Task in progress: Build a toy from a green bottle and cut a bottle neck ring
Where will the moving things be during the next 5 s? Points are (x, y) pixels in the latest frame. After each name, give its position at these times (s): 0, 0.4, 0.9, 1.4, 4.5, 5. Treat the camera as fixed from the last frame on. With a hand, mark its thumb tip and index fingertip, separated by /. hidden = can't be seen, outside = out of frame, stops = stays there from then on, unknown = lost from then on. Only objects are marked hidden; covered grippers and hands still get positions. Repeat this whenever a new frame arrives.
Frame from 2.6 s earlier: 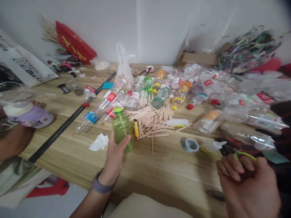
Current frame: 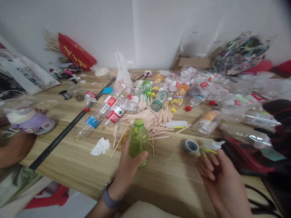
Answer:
light green plastic bottle toy: (139, 142) (150, 148) (125, 136) (144, 145) (124, 110) (125, 111)
green bottle neck pull ring: (210, 152) (168, 148) (241, 156) (181, 149) hidden hidden
left hand: (146, 150)/(138, 135) (157, 159)/(150, 143) (133, 142)/(127, 133) (152, 153)/(145, 138) (130, 115)/(119, 109) (128, 114)/(117, 108)
right hand: (214, 145)/(216, 166) (174, 144)/(175, 161) (238, 149)/(244, 168) (186, 144)/(183, 157) unknown

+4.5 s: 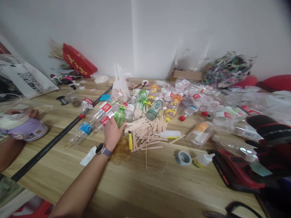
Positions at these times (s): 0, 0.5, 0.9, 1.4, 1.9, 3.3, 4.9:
light green plastic bottle toy: (119, 119) (119, 119) (120, 120) (114, 125) stops
bottle with dark green label: (154, 110) (154, 110) (154, 110) (154, 110) (159, 104) (133, 155) hidden
white bottle cap: (161, 100) (161, 100) (161, 100) (161, 100) hidden (131, 121) hidden
left hand: (124, 123)/(114, 117) (122, 122)/(112, 115) (123, 124)/(113, 116) (132, 124)/(126, 115) (161, 109)/(158, 106) (128, 148)/(137, 154) unknown

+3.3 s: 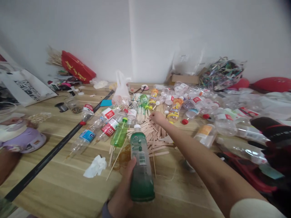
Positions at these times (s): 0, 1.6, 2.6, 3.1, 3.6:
bottle with dark green label: (141, 163) hidden (141, 169) (142, 174) (150, 174)
white bottle cap: (137, 127) hidden (137, 130) (141, 132) (163, 140)
right hand: (147, 118)/(149, 115) (123, 121)/(123, 122) (141, 147)/(148, 154) (156, 119)/(156, 117) (157, 138)/(162, 144)

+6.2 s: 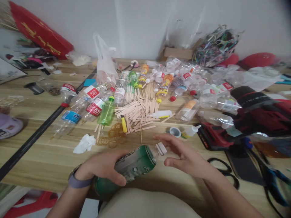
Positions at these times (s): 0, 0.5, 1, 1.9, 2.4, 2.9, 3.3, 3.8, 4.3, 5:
bottle with dark green label: (129, 169) (130, 171) (134, 165) (138, 155) (139, 154) (138, 151) (137, 151) (136, 152) (136, 152) (134, 153)
white bottle cap: (162, 148) (165, 153) (171, 148) (164, 151) stops
black smartphone: (243, 162) (243, 162) (243, 162) (243, 162) (246, 156) (271, 163) outside (275, 167) (263, 162) (246, 154)
right hand: (161, 156)/(155, 144) (168, 160)/(165, 162) (170, 153)/(166, 151) (226, 156)/(229, 168) (232, 152)/(244, 160) unknown

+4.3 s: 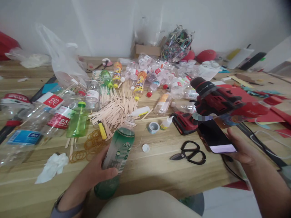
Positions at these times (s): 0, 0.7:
black smartphone: (216, 137) (205, 133)
right hand: (224, 126)/(208, 133) (198, 136)/(206, 128)

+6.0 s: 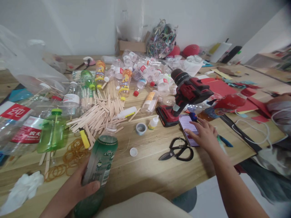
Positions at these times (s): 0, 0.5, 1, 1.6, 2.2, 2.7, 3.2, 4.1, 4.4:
left hand: (100, 179)/(104, 165) (100, 179)/(103, 157) (100, 180)/(104, 155) (100, 179)/(102, 156) (99, 179)/(102, 154) (99, 180)/(102, 159) (99, 180)/(103, 157) unknown
right hand: (186, 128)/(189, 123) (188, 131)/(189, 125) (189, 131)/(191, 125) (188, 130)/(189, 123) (186, 131)/(188, 126) (190, 133)/(191, 126) (192, 134)/(194, 128) (193, 136)/(194, 132) (151, 160)/(151, 152)

